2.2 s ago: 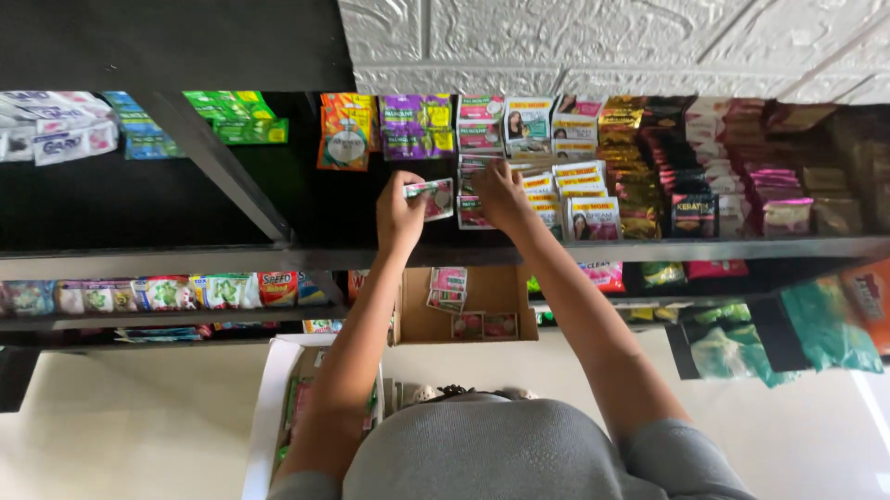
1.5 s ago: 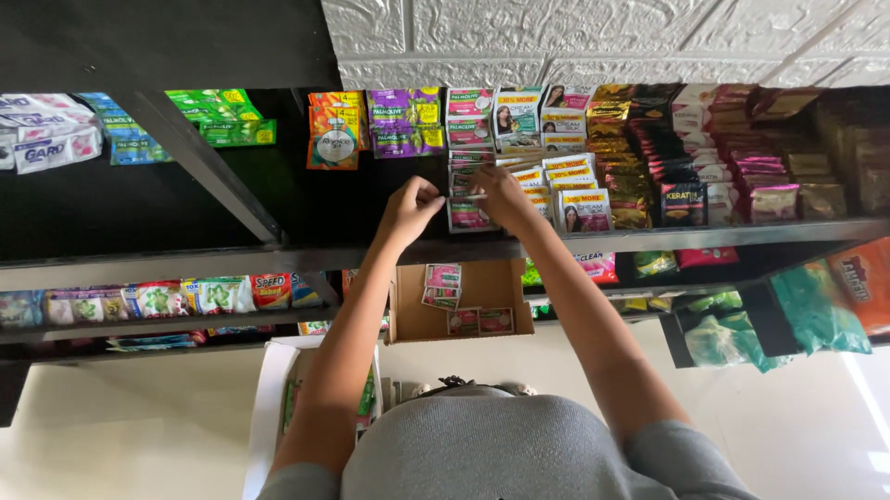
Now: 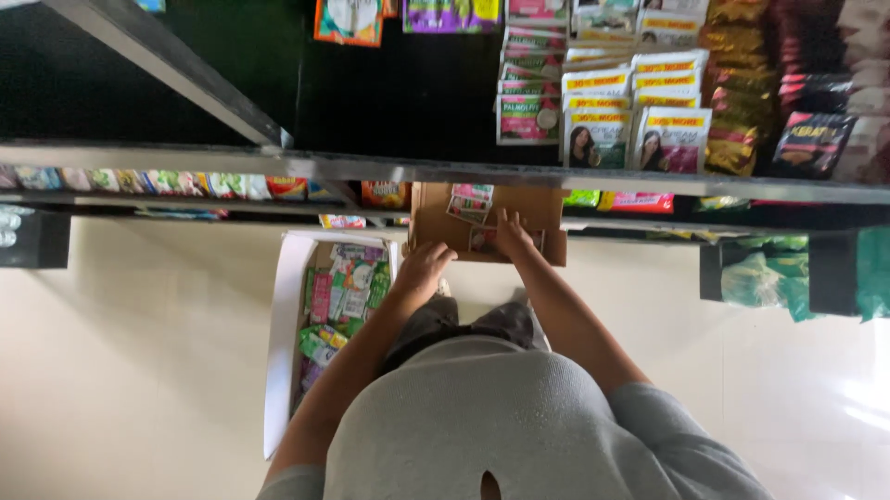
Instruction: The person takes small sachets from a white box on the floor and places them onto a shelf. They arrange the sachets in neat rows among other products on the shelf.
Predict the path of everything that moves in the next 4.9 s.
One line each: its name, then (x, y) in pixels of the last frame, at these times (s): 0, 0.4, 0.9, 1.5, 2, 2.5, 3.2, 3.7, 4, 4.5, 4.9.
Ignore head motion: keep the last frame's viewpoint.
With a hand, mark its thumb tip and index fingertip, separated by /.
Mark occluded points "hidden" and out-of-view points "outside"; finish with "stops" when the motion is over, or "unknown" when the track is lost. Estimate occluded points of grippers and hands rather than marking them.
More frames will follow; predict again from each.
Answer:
pink and green Palmolive sachet: (483, 240) (492, 229) (507, 223) (508, 123) (511, 141) (509, 139) stops
left hand: (439, 268)/(452, 256) (457, 266)/(458, 249) (492, 232)/(480, 226) (475, 113)/(494, 94) (484, 109)/(489, 83) (480, 89)/(500, 66) (498, 62)/(488, 57) (492, 63)/(489, 51) (493, 71)/(479, 65) stops
right hand: (489, 237)/(500, 210) (497, 228)/(501, 215) (531, 232)/(534, 201) (580, 105)/(580, 91) (530, 152)/(535, 146) (525, 150)/(532, 145) (507, 145)/(502, 103) (516, 140)/(507, 103) (517, 140)/(515, 117) (522, 139)/(516, 126) (517, 135)/(515, 112)

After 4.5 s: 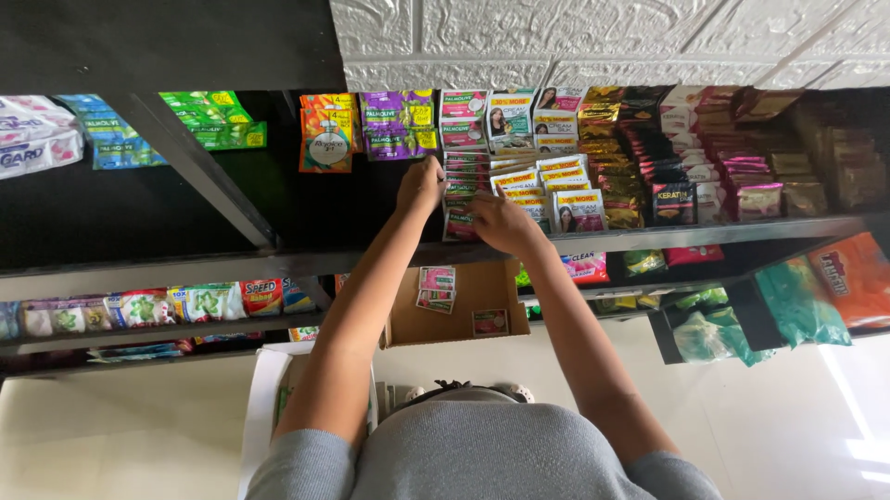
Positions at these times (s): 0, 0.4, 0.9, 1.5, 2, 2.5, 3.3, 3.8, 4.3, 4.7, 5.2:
pink and green Palmolive sachet: (438, 278) (438, 278) (438, 278) (438, 278) (438, 278) (438, 278) (438, 278) (438, 278) (438, 278) (435, 299) (450, 285)
left hand: (449, 183)/(437, 173) (445, 184)/(434, 175) (440, 169)/(432, 170) (465, 180)/(454, 151) (448, 181)/(441, 161) (442, 203)/(451, 184) (444, 204)/(450, 191) (430, 282)/(437, 263) (431, 368)/(422, 345) (435, 372)/(427, 349) (449, 315)/(427, 294)
right hand: (475, 219)/(469, 211) (471, 218)/(466, 201) (477, 198)/(463, 180) (453, 225)/(453, 225) (457, 228)/(457, 218) (475, 210)/(469, 195) (470, 225)/(465, 195) (494, 293)/(487, 291) (450, 318)/(435, 313) (454, 329)/(449, 321) (494, 293)/(472, 294)

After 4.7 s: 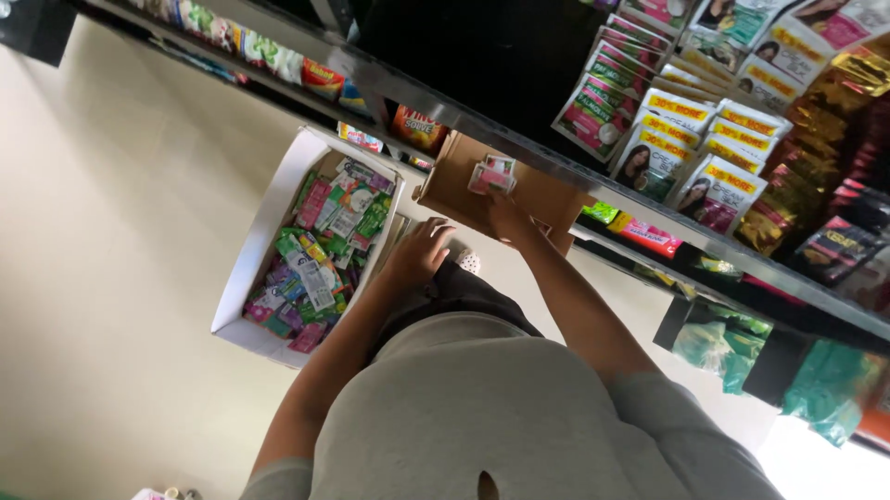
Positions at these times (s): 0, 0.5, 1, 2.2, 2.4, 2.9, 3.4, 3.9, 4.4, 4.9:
pink and green Palmolive sachet: (489, 178) (511, 205) (524, 244) (515, 201) (514, 198) (518, 177) (599, 136) (573, 133) (571, 131) (579, 139)
pink and green Palmolive sachet: hidden (511, 210) (552, 231) (577, 121) (564, 127) (582, 124) hidden hidden hidden hidden
left hand: (447, 252)/(452, 227) (492, 211)/(483, 175) (488, 232)/(490, 221) (485, 191)/(477, 178) (484, 190)/(475, 174) (488, 173)/(486, 162) (584, 206)/(588, 179) (562, 110)/(565, 101) (539, 104)/(567, 92) (511, 207)/(521, 193)
right hand: (490, 211)/(490, 200) (552, 221)/(529, 206) (580, 247)/(576, 236) (600, 121)/(601, 96) (580, 131)/(571, 96) (604, 119)/(609, 87) (615, 155)/(616, 143) (590, 138)/(591, 123) (596, 136)/(600, 104) (555, 233)/(541, 229)

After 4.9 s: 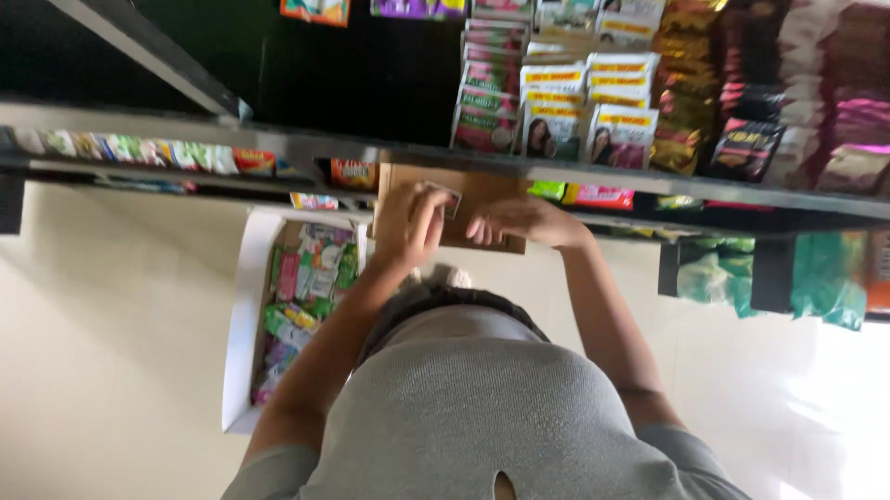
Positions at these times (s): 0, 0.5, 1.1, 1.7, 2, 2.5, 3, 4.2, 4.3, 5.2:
pink and green Palmolive sachet: (487, 233) (487, 233) (422, 221) (397, 218) (404, 210) (404, 213) (435, 202) (418, 200) (415, 202) (453, 133)
pink and green Palmolive sachet: (446, 200) (446, 200) (446, 200) (446, 200) (448, 195) (455, 197) (460, 185) (481, 130) (475, 131) hidden
left hand: (441, 209)/(442, 194) (424, 252)/(433, 240) (415, 223)/(403, 221) (391, 227)/(383, 232) (401, 219)/(389, 219) (402, 224)/(388, 222) (436, 226)/(419, 207) (411, 198)/(415, 199) (409, 198)/(412, 197) (448, 140)/(445, 118)
right hand: (488, 218)/(474, 219) (481, 229)/(483, 214) (437, 208)/(430, 204) (465, 225)/(460, 219) (468, 219)/(461, 200) (473, 228)/(463, 214) (474, 226)/(449, 209) (499, 121)/(500, 92) (498, 114)/(495, 96) (490, 125)/(486, 112)

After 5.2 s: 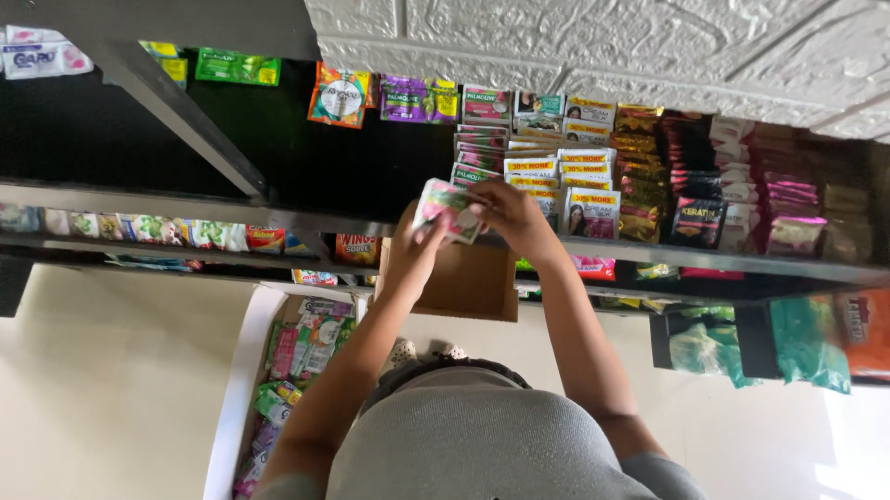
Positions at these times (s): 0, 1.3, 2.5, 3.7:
pink and green Palmolive sachet: (449, 211) (469, 210) hidden hidden
left hand: (445, 216)/(442, 200) (452, 195)/(451, 190) (366, 437)/(357, 437) (348, 444)/(350, 449)
right hand: (480, 204)/(476, 195) (473, 228)/(472, 221) (372, 381)/(365, 381) (347, 402)/(346, 402)

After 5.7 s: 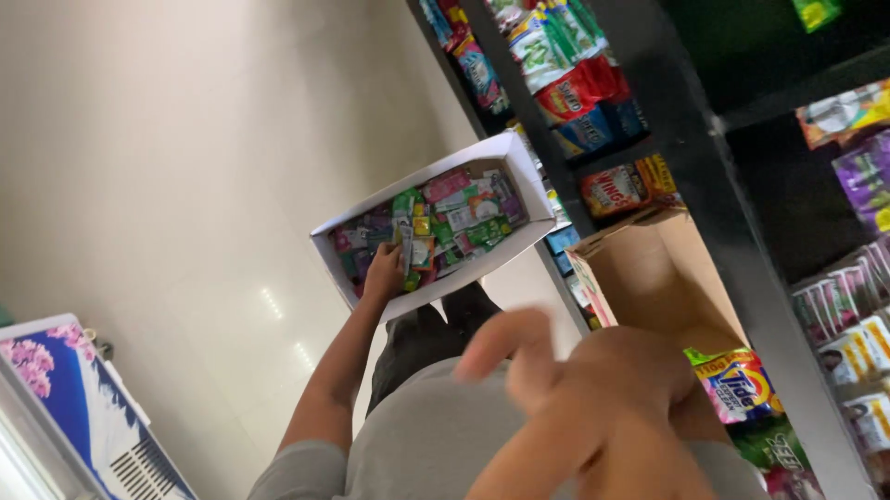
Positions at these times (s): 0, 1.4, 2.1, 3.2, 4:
purple and yellow sachet strip: hidden hidden hidden (592, 283) (627, 288)
left hand: (402, 254)/(401, 244) (394, 252)/(396, 241) (375, 268)/(376, 263) (489, 276)/(492, 263) (534, 328)/(529, 314)

